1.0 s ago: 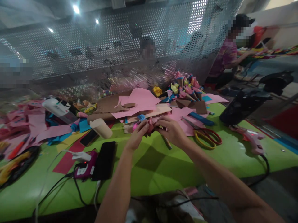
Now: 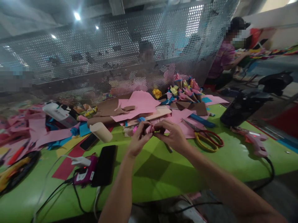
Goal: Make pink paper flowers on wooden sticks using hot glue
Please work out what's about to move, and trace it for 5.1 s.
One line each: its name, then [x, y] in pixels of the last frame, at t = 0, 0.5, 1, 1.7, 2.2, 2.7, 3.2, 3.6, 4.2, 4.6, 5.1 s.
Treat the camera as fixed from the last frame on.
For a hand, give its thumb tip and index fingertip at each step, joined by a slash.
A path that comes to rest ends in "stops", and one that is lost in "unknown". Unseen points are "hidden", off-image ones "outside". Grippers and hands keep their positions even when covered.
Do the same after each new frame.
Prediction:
right hand: [154, 132]/[152, 131] [156, 132]/[153, 131] [157, 133]/[155, 133] [158, 135]/[155, 130] [155, 130]/[153, 127] [156, 129]/[153, 124] [156, 128]/[154, 126] [157, 127]/[153, 125] [157, 128]/[153, 125] [155, 128]/[157, 123] [154, 131]/[154, 130]

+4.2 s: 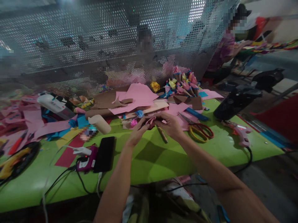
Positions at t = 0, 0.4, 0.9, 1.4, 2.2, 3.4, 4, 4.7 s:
right hand: [154, 121]/[150, 119] [152, 122]/[153, 117] [151, 124]/[151, 123] [151, 124]/[150, 125] [151, 125]/[150, 125] [150, 126]/[150, 128] [152, 128]/[149, 129] [152, 125]/[152, 122]

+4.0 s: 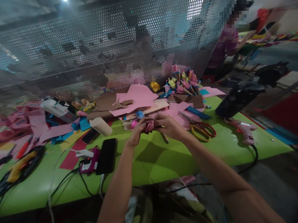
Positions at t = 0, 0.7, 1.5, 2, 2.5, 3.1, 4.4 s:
pink folded paper flower: [149, 126] [148, 125] [147, 125] [147, 127] [148, 123] [149, 123] [149, 119]
right hand: [152, 129]/[150, 130] [152, 125]/[152, 123] [152, 131]/[152, 124] [156, 129]/[152, 130] [153, 122]/[152, 119] [152, 125]/[152, 126] [152, 127]/[150, 128]

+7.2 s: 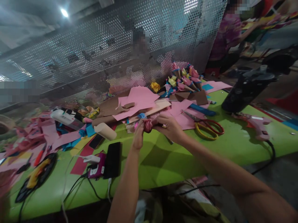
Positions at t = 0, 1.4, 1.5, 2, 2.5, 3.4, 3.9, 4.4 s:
pink folded paper flower: [149, 126] [148, 126] [147, 125] [150, 123] [151, 122] [157, 121] [154, 123] [152, 124]
left hand: [144, 122]/[150, 123] [143, 122]/[149, 123] [149, 129]/[150, 121] [156, 130]/[151, 119] [157, 129]/[153, 119] [159, 129]/[156, 119] [158, 131]/[154, 119] [157, 129]/[154, 120]
right hand: [153, 126]/[152, 128] [153, 128]/[151, 129] [153, 127]/[152, 128] [155, 124]/[153, 126] [154, 123]/[154, 124] [157, 128]/[157, 124] [155, 127]/[156, 127] [155, 123]/[154, 121]

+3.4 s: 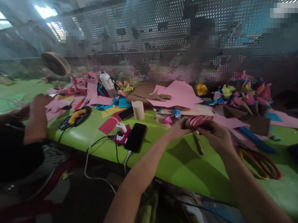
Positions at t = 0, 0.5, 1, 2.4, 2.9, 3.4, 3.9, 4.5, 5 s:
pink folded paper flower: [198, 121] [195, 122] [193, 122] [187, 118] [185, 115] [188, 115] [189, 116] [189, 122] [186, 126]
left hand: [197, 131]/[196, 120] [196, 131]/[195, 118] [195, 129]/[193, 119] [192, 126]/[188, 117] [193, 124]/[188, 113] [191, 124]/[191, 115] [194, 125]/[191, 116] [193, 132]/[186, 125] [190, 138]/[184, 125]
right hand: [195, 128]/[196, 124] [196, 126]/[195, 127] [202, 123]/[199, 120] [202, 120]/[199, 116] [200, 121]/[195, 117] [199, 120]/[195, 117] [198, 120]/[194, 117] [209, 116]/[203, 114] [210, 117]/[204, 115]

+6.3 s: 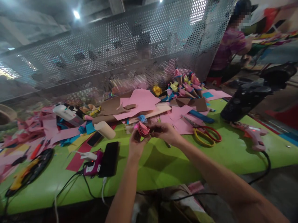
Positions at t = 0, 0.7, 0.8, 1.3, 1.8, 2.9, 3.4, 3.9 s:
pink folded paper flower: [143, 129] [144, 130] [144, 130] [148, 130] [149, 129] [149, 130] [148, 131] [151, 136]
left hand: [152, 137]/[143, 129] [151, 138]/[143, 131] [151, 137]/[143, 130] [152, 139]/[145, 130] [145, 134]/[148, 127] [150, 133]/[150, 128] [150, 134]/[148, 128] [145, 134]/[152, 131]
right hand: [150, 135]/[147, 131] [150, 137]/[146, 131] [150, 137]/[146, 130] [152, 132]/[150, 133] [153, 132]/[150, 133] [150, 133]/[158, 132] [152, 129]/[154, 125] [153, 127]/[155, 126]

